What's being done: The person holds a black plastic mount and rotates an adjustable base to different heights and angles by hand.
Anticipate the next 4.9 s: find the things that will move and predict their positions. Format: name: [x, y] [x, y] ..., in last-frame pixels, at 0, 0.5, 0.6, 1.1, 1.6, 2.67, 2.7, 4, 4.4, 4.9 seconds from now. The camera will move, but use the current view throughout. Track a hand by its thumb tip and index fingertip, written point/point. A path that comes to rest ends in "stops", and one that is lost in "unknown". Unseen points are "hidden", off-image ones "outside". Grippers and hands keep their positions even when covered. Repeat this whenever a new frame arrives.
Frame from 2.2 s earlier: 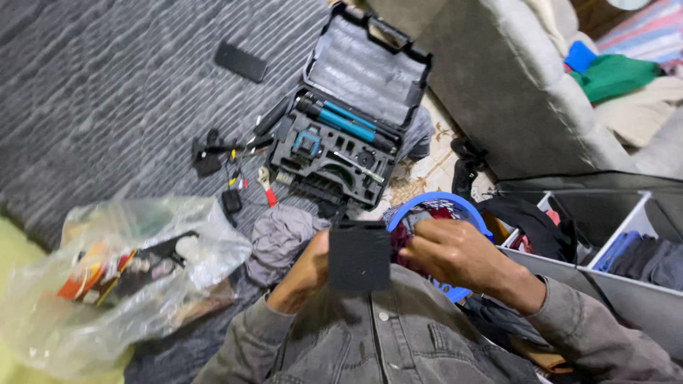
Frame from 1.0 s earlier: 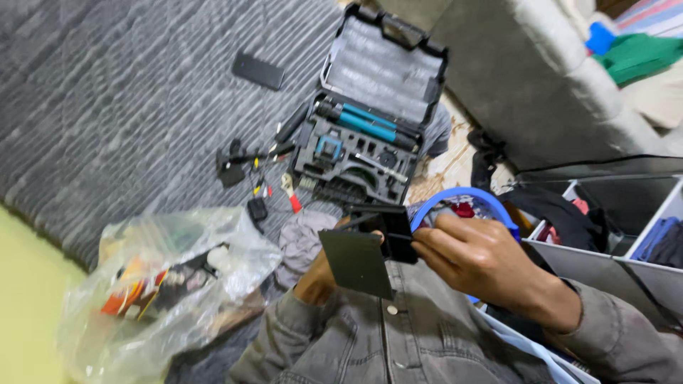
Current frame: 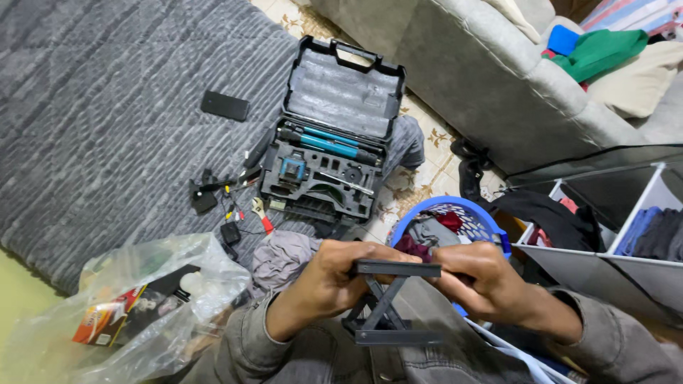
black plastic scissor-lift mount: [393, 301] [380, 271] [369, 272] [364, 285] [324, 246] [326, 247] [328, 248] [328, 253] [329, 251] [343, 266]
left hand: [384, 268]/[408, 258] [375, 260]/[378, 248] [363, 262]/[369, 253] [368, 273]/[364, 259] [333, 255]/[337, 240] [326, 250]/[330, 242] [326, 251]/[331, 244] [331, 244]/[339, 239] [318, 249]/[331, 245] [351, 255]/[341, 245]
right hand: [431, 277]/[450, 281] [418, 269]/[417, 252] [410, 270]/[408, 259] [397, 272]/[403, 275] [369, 258]/[376, 250] [372, 258]/[388, 254] [374, 260]/[391, 256] [375, 261]/[387, 252] [380, 263]/[407, 265] [389, 251]/[394, 259]

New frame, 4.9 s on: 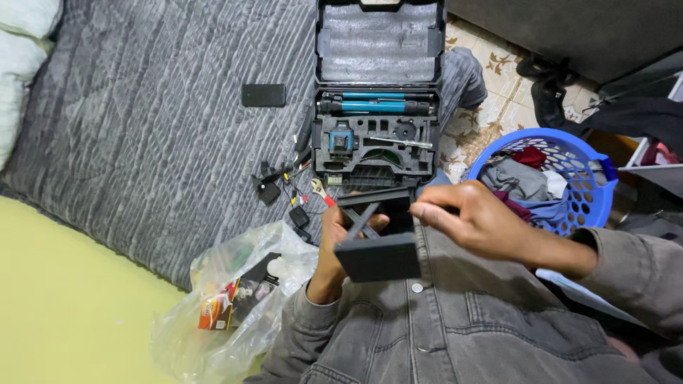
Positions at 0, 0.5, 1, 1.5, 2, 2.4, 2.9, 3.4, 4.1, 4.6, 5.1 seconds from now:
black plastic scissor-lift mount: [377, 234] [361, 214] [391, 259] [368, 237] [355, 205] [365, 208] [387, 253] [428, 192] [443, 187] [406, 223] [391, 256]
left hand: [387, 220]/[376, 212] [366, 215]/[372, 203] [393, 250]/[392, 236] [373, 224]/[366, 203] [337, 195]/[376, 181] [350, 203]/[385, 193] [392, 246]/[384, 220] [397, 220]/[386, 150] [405, 205]/[406, 156] [398, 213]/[408, 198] [400, 250]/[396, 225]
right hand: [417, 212]/[427, 219] [405, 221]/[412, 211] [425, 245]/[448, 246] [414, 217]/[424, 236] [409, 219]/[427, 214] [423, 226]/[425, 211] [434, 232]/[441, 232] [444, 176]/[439, 181] [446, 177]/[444, 185] [445, 219]/[450, 209] [436, 248]/[447, 245]

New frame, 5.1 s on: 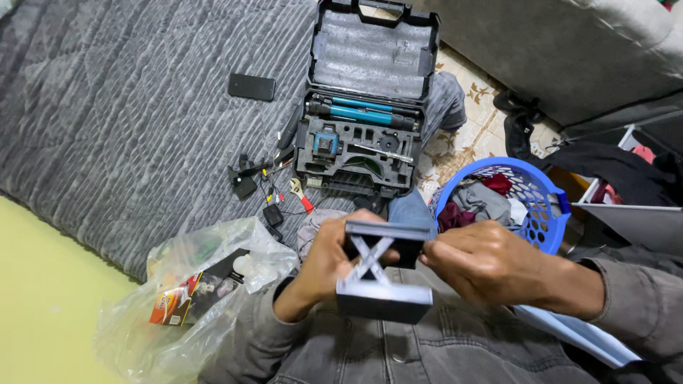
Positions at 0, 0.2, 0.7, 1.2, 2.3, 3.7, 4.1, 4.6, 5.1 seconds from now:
black plastic scissor-lift mount: [384, 270] [387, 276] [394, 251] [377, 266] [395, 300] [352, 254] [346, 237] [344, 227] [346, 215]
left hand: [394, 264]/[391, 239] [395, 261]/[401, 242] [397, 240]/[397, 223] [390, 263]/[390, 234] [393, 285]/[408, 257] [361, 237]/[357, 218] [346, 252]/[356, 236] [345, 213]/[357, 204] [341, 211]/[377, 208]
right hand: [430, 265]/[441, 262] [433, 263]/[439, 268] [438, 231]/[441, 245] [433, 260]/[457, 262] [424, 253]/[427, 265] [415, 250]/[415, 237] [405, 251]/[417, 232] [402, 251]/[419, 244] [413, 245]/[419, 234]

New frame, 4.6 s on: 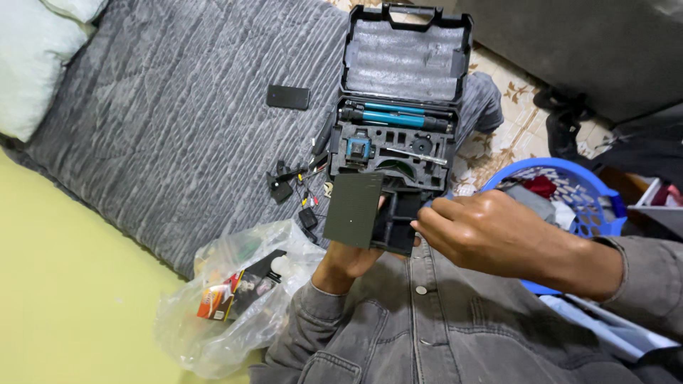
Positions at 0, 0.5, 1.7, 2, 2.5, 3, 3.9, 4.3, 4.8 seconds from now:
black plastic scissor-lift mount: [371, 213] [373, 202] [436, 246] [444, 240] [441, 230] [411, 200] [325, 169] [330, 166] [335, 168]
left hand: [373, 202]/[385, 194] [369, 198]/[404, 197] [410, 238]/[421, 195] [401, 222]/[405, 170] [396, 220]/[406, 186] [360, 193]/[383, 171] [319, 179]/[341, 140] [338, 170]/[352, 146] [343, 171]/[354, 147]
right hand: [426, 235]/[444, 229] [438, 230]/[444, 219] [449, 210]/[445, 216] [448, 218]/[443, 210] [447, 215]/[423, 219] [436, 219]/[416, 208] [381, 246]/[371, 222] [394, 232]/[387, 213] [401, 224]/[390, 209]

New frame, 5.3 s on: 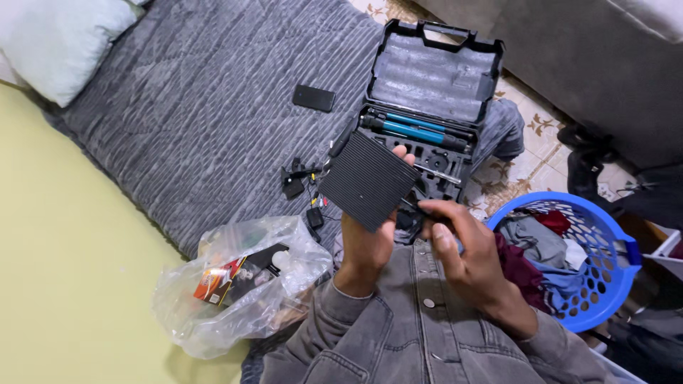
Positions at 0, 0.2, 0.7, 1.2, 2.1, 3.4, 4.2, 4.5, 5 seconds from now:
black plastic scissor-lift mount: [369, 181] [391, 192] [369, 181] [364, 184] [340, 182] [371, 181] [441, 197] [469, 212] [407, 178]
left hand: [373, 178]/[385, 152] [403, 186]/[404, 147] [379, 163]/[399, 136] [370, 160]/[382, 136] [339, 172]/[362, 147] [380, 182]/[391, 159] [424, 198]/[434, 200] [448, 203]/[457, 202] [404, 180]/[426, 169]
right hand: [437, 228]/[427, 207] [426, 219]/[433, 219] [417, 217]/[429, 219] [426, 205]/[417, 219] [387, 210]/[394, 212] [411, 213]/[426, 219] [454, 223]/[458, 224] [458, 229]/[463, 224] [435, 215]/[441, 215]

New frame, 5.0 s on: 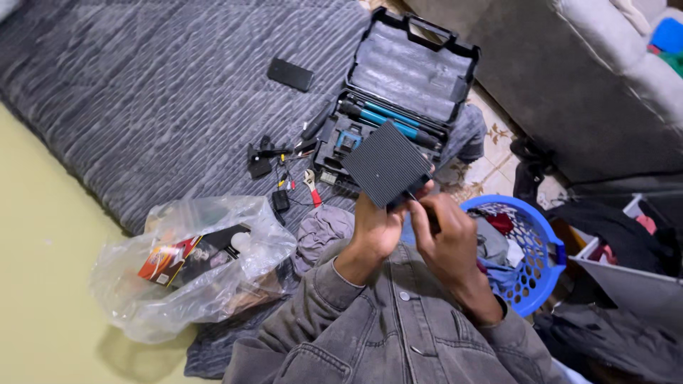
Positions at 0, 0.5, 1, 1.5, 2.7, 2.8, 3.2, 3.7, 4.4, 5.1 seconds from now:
black plastic scissor-lift mount: [387, 165] [404, 183] [388, 186] [419, 190] [428, 186] [423, 187] [377, 143] [364, 140] [358, 146] [351, 146]
left hand: [384, 168]/[406, 159] [416, 182]/[428, 157] [417, 187]/[409, 145] [425, 178]/[451, 151] [417, 167]/[456, 145] [411, 161]/[455, 146] [406, 165]/[408, 148] [373, 145]/[388, 126] [366, 143]/[381, 127] [346, 155]/[363, 138]
right hand: [413, 205]/[418, 207] [438, 204]/[435, 224] [413, 215]/[417, 211] [448, 213]/[455, 238] [451, 205]/[436, 222] [441, 208]/[432, 220] [407, 173]/[415, 173] [397, 167]/[397, 173] [391, 175]/[394, 177] [385, 186]/[394, 183]

